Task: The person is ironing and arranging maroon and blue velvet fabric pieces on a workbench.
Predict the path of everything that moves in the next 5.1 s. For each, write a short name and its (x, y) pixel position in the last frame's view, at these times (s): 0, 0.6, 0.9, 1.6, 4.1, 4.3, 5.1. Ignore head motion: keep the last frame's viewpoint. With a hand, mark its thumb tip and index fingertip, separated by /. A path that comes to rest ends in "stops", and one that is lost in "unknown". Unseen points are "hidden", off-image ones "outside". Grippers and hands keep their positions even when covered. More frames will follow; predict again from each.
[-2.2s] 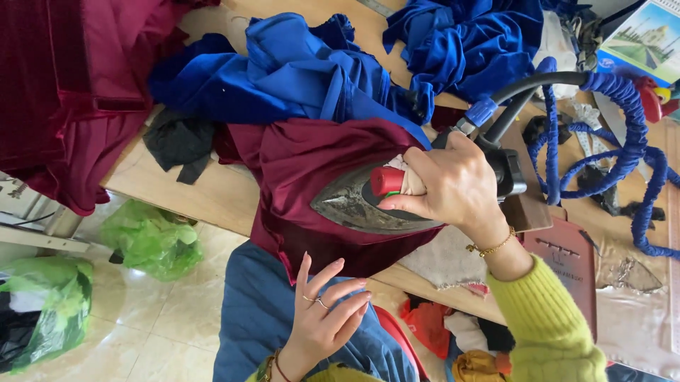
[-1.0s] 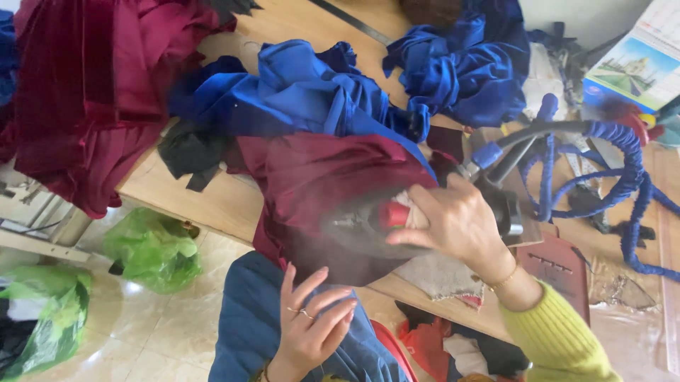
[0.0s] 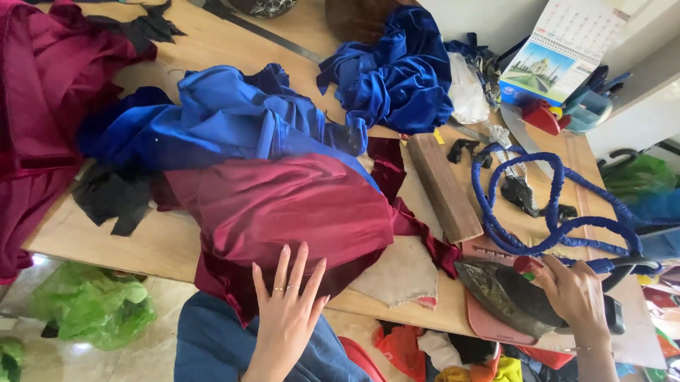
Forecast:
wooden pressing block: (443, 187) (432, 182) (387, 178) (278, 227) (404, 180) stops
maroon velvet piece: (292, 215) (282, 229) (274, 231) (246, 195) (132, 354) (90, 377) (28, 254)
left hand: (325, 296)/(324, 259) (315, 314)/(316, 286) (316, 316)/(317, 292) (325, 308)/(327, 298) (324, 261)/(312, 215) (290, 245)/(301, 220) (236, 227)/(229, 204)
right hand: (540, 269)/(545, 263) (424, 178)/(444, 156) (396, 188)/(407, 147) (300, 251)/(290, 213) unknown

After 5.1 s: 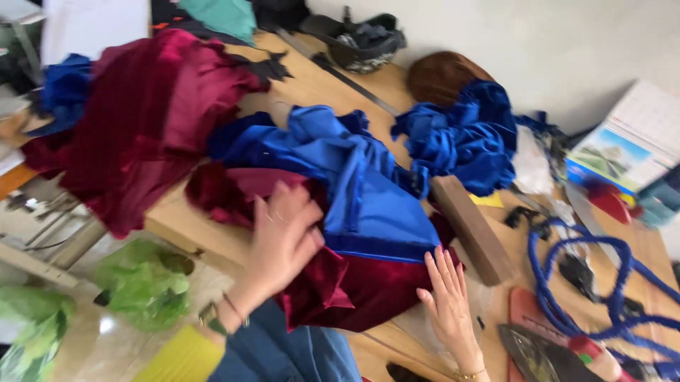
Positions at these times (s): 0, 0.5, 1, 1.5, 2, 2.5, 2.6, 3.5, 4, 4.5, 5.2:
maroon velvet piece: (250, 199) (284, 205) stops
blue velvet piece: (340, 180) (340, 180) (347, 178) (352, 174) (352, 171) (372, 178) (373, 175) (357, 176) (347, 172) (348, 172) (354, 177)
left hand: (314, 234)/(313, 213) (322, 256)/(322, 244) (359, 250)/(367, 248) (377, 223)/(378, 221) (401, 177)/(416, 171) (344, 141)/(357, 135) (346, 153)/(364, 149) (352, 256)/(356, 243) (354, 189)/(344, 202) (359, 208)/(340, 213) (342, 229)/(330, 216)
right hand: (419, 289)/(427, 254) (437, 289)/(447, 260) (418, 295)/(421, 271) (391, 298)/(393, 277) (356, 278)/(369, 244) (456, 232)/(461, 217) (467, 224)/(475, 204) (445, 263)/(445, 247) (416, 202)/(415, 202) (433, 209)/(431, 219) (438, 242)/(442, 238)

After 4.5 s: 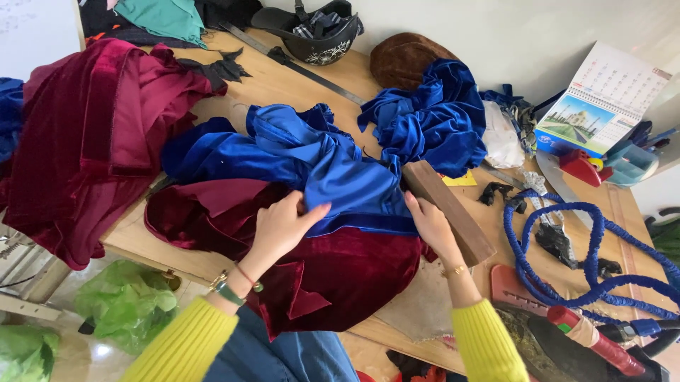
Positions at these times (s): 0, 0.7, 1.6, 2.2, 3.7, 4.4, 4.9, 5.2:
maroon velvet piece: (212, 214) (212, 214) (212, 214) (202, 221) (282, 266) (334, 249) (311, 303) (334, 288)
blue velvet piece: (313, 170) (317, 175) (316, 177) (287, 178) (315, 168) stops
left hand: (326, 206)/(310, 212) (312, 229)/(298, 217) (285, 267)/(287, 256) (201, 223)/(202, 223) (237, 265)/(259, 233) (314, 204)/(313, 196) (354, 289)/(366, 272) (322, 262)/(305, 246)
right hand: (406, 196)/(406, 206) (412, 230)/(416, 225) (410, 266)/(406, 253) (329, 286)/(323, 273) (387, 287)/(399, 261) (416, 279)/(408, 274) (421, 321)/(412, 322) (432, 302)/(431, 278)

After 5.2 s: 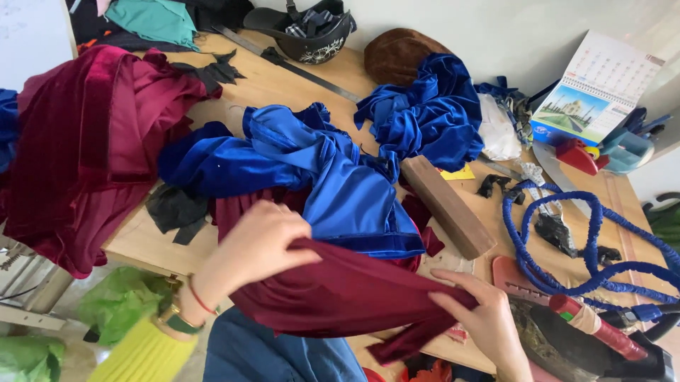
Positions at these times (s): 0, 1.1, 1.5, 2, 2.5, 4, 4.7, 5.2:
steam iron with red handle: (579, 337) (579, 337) (579, 337) (579, 337) (579, 337) (398, 269) (377, 258) (374, 256)
maroon velvet piece: (335, 289) (330, 254) (318, 249) (315, 248) (312, 247) (290, 255) (274, 258) (274, 258)
left hand: (322, 263)/(304, 247) (348, 190)/(347, 186) (369, 260)/(374, 227) (360, 286)/(365, 220) (384, 295)/(381, 237) (363, 357)/(368, 314) (365, 333)/(367, 322) unknown
right hand: (433, 297)/(430, 273) (440, 258)/(447, 238) (372, 273)/(371, 243) (384, 298)/(390, 292) (372, 282)/(379, 235) (388, 260)/(412, 237) (383, 240)/(383, 223) unknown

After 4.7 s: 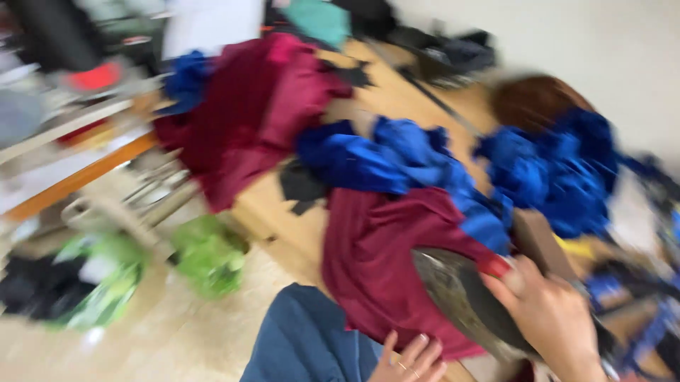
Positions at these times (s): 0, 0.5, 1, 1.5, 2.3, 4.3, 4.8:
steam iron with red handle: (499, 302) (490, 296) (483, 291) (476, 286) (487, 301) (467, 270) (481, 299)

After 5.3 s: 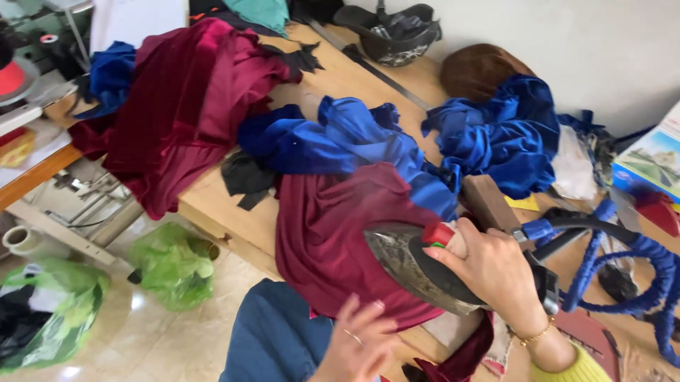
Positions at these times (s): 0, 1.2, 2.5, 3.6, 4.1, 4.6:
steam iron with red handle: (446, 265) outside (643, 369) stops
wooden pressing block: (489, 204) (489, 204) (419, 242) (423, 252) (481, 225) (522, 237)
maroon velvet piece: (342, 242) (366, 247) (347, 242) (349, 236) (361, 242) (363, 243)
left hand: (387, 348)/(396, 340) (424, 292)/(419, 251) (397, 333)/(403, 303) (406, 336)/(412, 314) (408, 325)/(413, 309) (435, 231)/(438, 217)
right hand: (430, 256)/(461, 234) (626, 363)/(630, 373) (425, 276)/(423, 232) (401, 272)/(403, 235) (464, 242)/(482, 208) (495, 234)/(518, 212)

